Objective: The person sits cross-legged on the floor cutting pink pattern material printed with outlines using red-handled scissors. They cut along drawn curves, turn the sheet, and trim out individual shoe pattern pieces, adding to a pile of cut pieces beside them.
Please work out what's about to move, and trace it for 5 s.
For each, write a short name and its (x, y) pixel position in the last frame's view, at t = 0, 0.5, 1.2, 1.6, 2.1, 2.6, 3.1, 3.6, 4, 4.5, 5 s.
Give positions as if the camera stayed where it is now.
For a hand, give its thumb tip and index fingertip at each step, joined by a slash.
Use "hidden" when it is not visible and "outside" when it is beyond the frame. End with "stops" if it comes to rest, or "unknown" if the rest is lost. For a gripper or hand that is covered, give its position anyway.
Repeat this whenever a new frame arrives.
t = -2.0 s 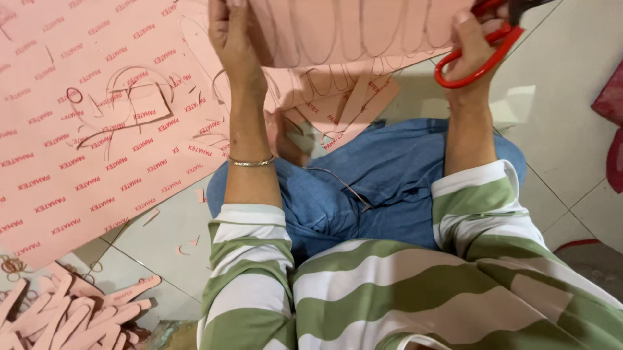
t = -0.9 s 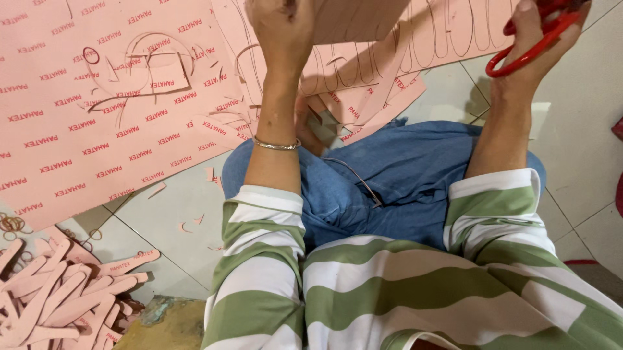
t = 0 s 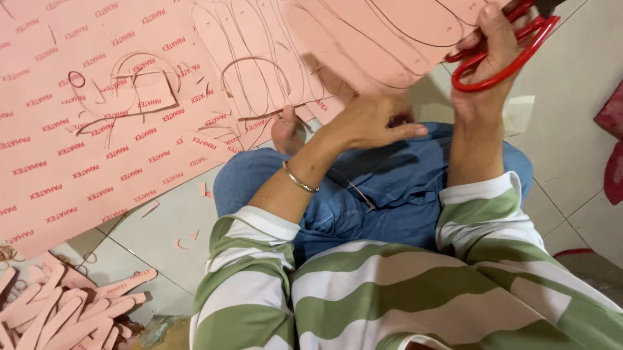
red-handled scissors: (521, 24) (474, 36) (422, 31) (379, 49) (378, 53) (382, 56) (386, 58) (405, 59) (409, 53) (406, 58) (412, 54)
pink sheet with traced insole outlines: (389, 34) (358, 11) (199, 34) (190, 51) (212, 55) (220, 68) (208, 66) (223, 51) (234, 33) (229, 38) (249, 34)
left hand: (415, 130)/(412, 91) (349, 37)/(366, 31) (318, 22)/(338, 13) (310, 23)/(329, 8) (339, 41)/(355, 24) (343, 41)/(359, 57) (342, 40)/(356, 49) (337, 49)/(348, 46) (326, 41)/(343, 57) (333, 40)/(346, 57) (347, 49)/(359, 54)
right hand: (490, 14)/(490, 14) (457, 22)/(447, 18) (404, 36)/(398, 31) (375, 73)/(359, 60) (380, 73)/(357, 62) (389, 75)/(368, 76) (392, 77)/(380, 85) (407, 79)/(408, 92) (399, 74)/(398, 76) (389, 72)/(401, 91) (396, 63)/(394, 74)

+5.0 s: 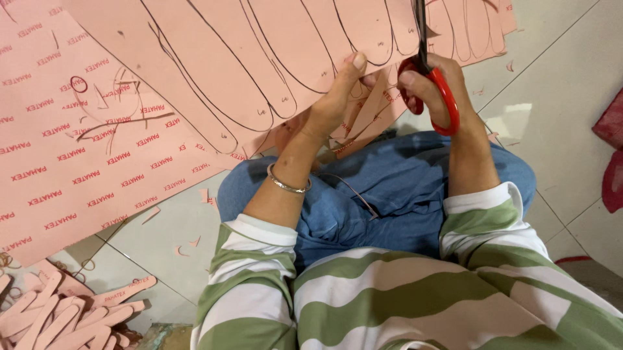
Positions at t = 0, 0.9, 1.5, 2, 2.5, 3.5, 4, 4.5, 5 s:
red-handled scissors: (422, 65) (419, 68) (441, 55) (435, 56) (441, 56) (440, 60) (441, 70) (441, 79) (441, 80)
pink sheet with traced insole outlines: (263, 44) (266, 49) (281, 19) (291, 29) (296, 27) (292, 33) (291, 42) stops
left hand: (359, 59)/(370, 64) (360, 66)/(376, 64) (335, 53)/(356, 61) (322, 52)/(340, 60) (324, 53)/(345, 60) (339, 63)/(357, 72) (347, 73)/(368, 80) (351, 75)/(369, 82) (354, 80)/(373, 84)
right hand: (407, 73)/(404, 84) (406, 70)/(404, 95) (438, 64)/(412, 80) (445, 66)/(412, 90) (450, 68)/(405, 62) (415, 59)/(409, 84) (413, 56)/(404, 77) (419, 49)/(405, 61) (426, 57)/(405, 77)

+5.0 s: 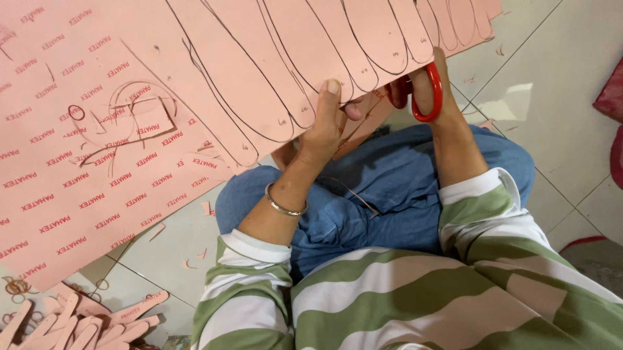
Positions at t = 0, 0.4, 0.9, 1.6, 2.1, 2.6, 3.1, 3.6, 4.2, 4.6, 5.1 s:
red-handled scissors: (425, 74) (432, 88) (433, 101) (430, 105) (429, 105) (448, 48) (454, 33) (460, 28) (472, 22) (482, 19) (493, 11)
pink sheet with traced insole outlines: (273, 52) (286, 55) (294, 55) (295, 46) (298, 49) (302, 45) (307, 45) (314, 37) (323, 32) (332, 32) (323, 22)
left hand: (337, 83)/(357, 85) (349, 90)/(367, 90) (356, 100)/(376, 108) (361, 102)/(377, 109) (357, 103)/(375, 113) (357, 103)/(374, 114) (357, 106)/(374, 119) (356, 106)/(371, 121) (362, 111)/(374, 125) (364, 114)/(372, 132) (332, 106)/(340, 114)
right hand: (407, 53)/(390, 74) (413, 58)/(393, 60) (422, 46)/(408, 43) (414, 39)/(408, 32) (414, 42)/(405, 36) (418, 37)/(406, 34) (431, 29)/(414, 29) (436, 22)/(416, 27) (457, 16)/(431, 24) (463, 13)/(438, 22) (480, 1)/(452, 29)

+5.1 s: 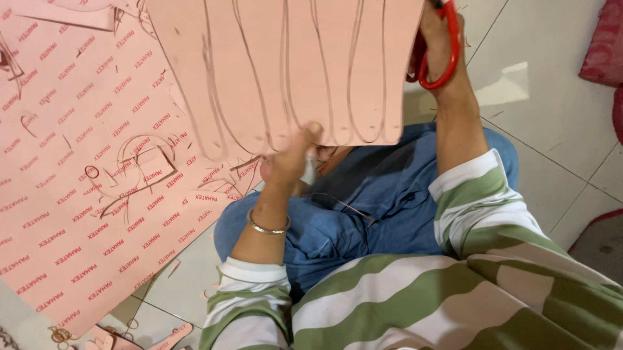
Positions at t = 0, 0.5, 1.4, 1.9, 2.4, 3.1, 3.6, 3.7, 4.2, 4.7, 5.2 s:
red-handled scissors: (440, 15) (412, 23) (331, 86) (320, 98) (324, 98) (330, 98) (350, 94) (352, 94) (349, 97) (356, 93) (370, 92)
pink sheet with traced insole outlines: (289, 53) (265, 61) (195, 106) (196, 125) (196, 137) (200, 133) (214, 121) (218, 118) (232, 111) (235, 111) (277, 93)
left hand: (312, 126)/(322, 131) (228, 101)/(236, 84) (269, 79)/(280, 65) (289, 85)/(297, 74) (300, 92)/(318, 92) (291, 93)/(297, 84) (288, 91)/(294, 83) (289, 92)/(295, 84) (304, 97)/(306, 87) (304, 99)/(308, 93) (301, 102)/(306, 98)
right hand: (425, 8)/(408, 37) (391, 35)/(384, 41) (320, 103)/(317, 94) (319, 117)/(311, 110) (329, 121)/(318, 112) (340, 113)/(337, 121) (363, 111)/(363, 114) (367, 111)/(367, 115) (367, 122)/(352, 110) (374, 118)/(364, 107) (390, 118)/(392, 110)

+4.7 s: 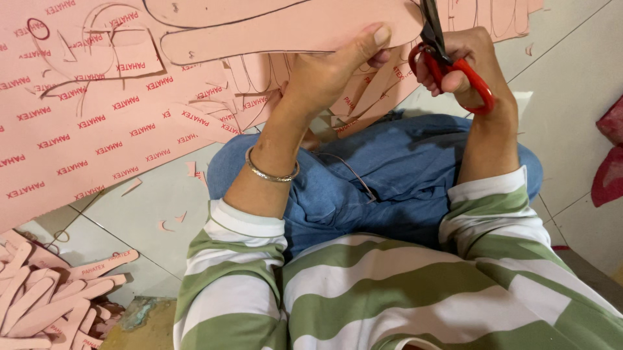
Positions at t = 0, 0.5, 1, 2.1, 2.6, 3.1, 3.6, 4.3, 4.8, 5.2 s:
red-handled scissors: (438, 53) (447, 60) (425, 72) (431, 74) (427, 78) (430, 83) (431, 84) (420, 79) (425, 78) (428, 76)
pink sheet with traced insole outlines: (282, 16) (347, 14) (402, 14) (404, 24) (405, 28) (407, 35) (406, 35) (433, 27) stops
left hand: (378, 35)/(381, 30) (375, 38)/(376, 35) (403, 27)/(406, 27) (402, 44)/(401, 35) (372, 15)/(376, 22) (400, 57)/(396, 41) (392, 64)/(393, 48) (376, 11)/(373, 13) (380, 11)/(378, 16) (380, 11)/(384, 11)
right hand: (459, 91)/(428, 74) (467, 99)/(453, 90) (414, 106)/(409, 81) (420, 107)/(432, 102) (436, 117)/(415, 100) (437, 118)/(436, 106) (431, 122)/(433, 105) (427, 103)/(416, 103) (416, 100)/(421, 103) (418, 99)/(425, 102)

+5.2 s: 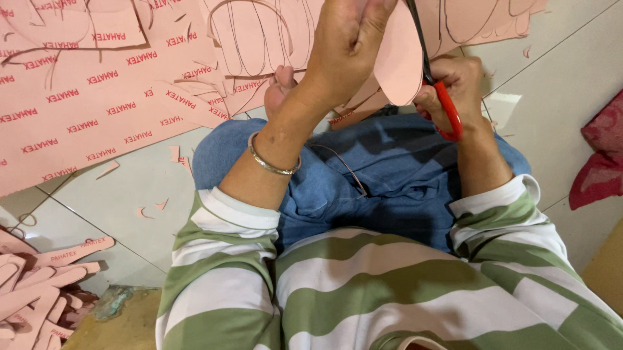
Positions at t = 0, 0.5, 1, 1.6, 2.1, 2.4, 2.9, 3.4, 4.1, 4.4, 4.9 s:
red-handled scissors: (428, 72) (424, 70) (432, 74) (418, 70) (457, 70) (432, 74) (422, 70) (419, 75) (421, 74) (420, 73) (427, 73)
pink sheet with traced insole outlines: (443, 21) (429, 19) (433, 24) (420, 20) (384, 13) (413, 20) (453, 25) stops
left hand: outside outside/(361, 3) outside/(372, 15) outside/(352, 19) outside outside/(338, 11) (395, 5)/(395, 13) outside/(374, 24) outside/(375, 23) outside/(379, 22) (389, 0)/(380, 26)
right hand: (417, 95)/(422, 99) (424, 100)/(424, 98) (420, 102)/(432, 95) (437, 104)/(420, 107) (510, 103)/(430, 102) (467, 105)/(412, 104) (440, 101)/(420, 94) (437, 102)/(410, 95) (442, 101)/(412, 98) (434, 103)/(410, 96) (429, 101)/(412, 94)

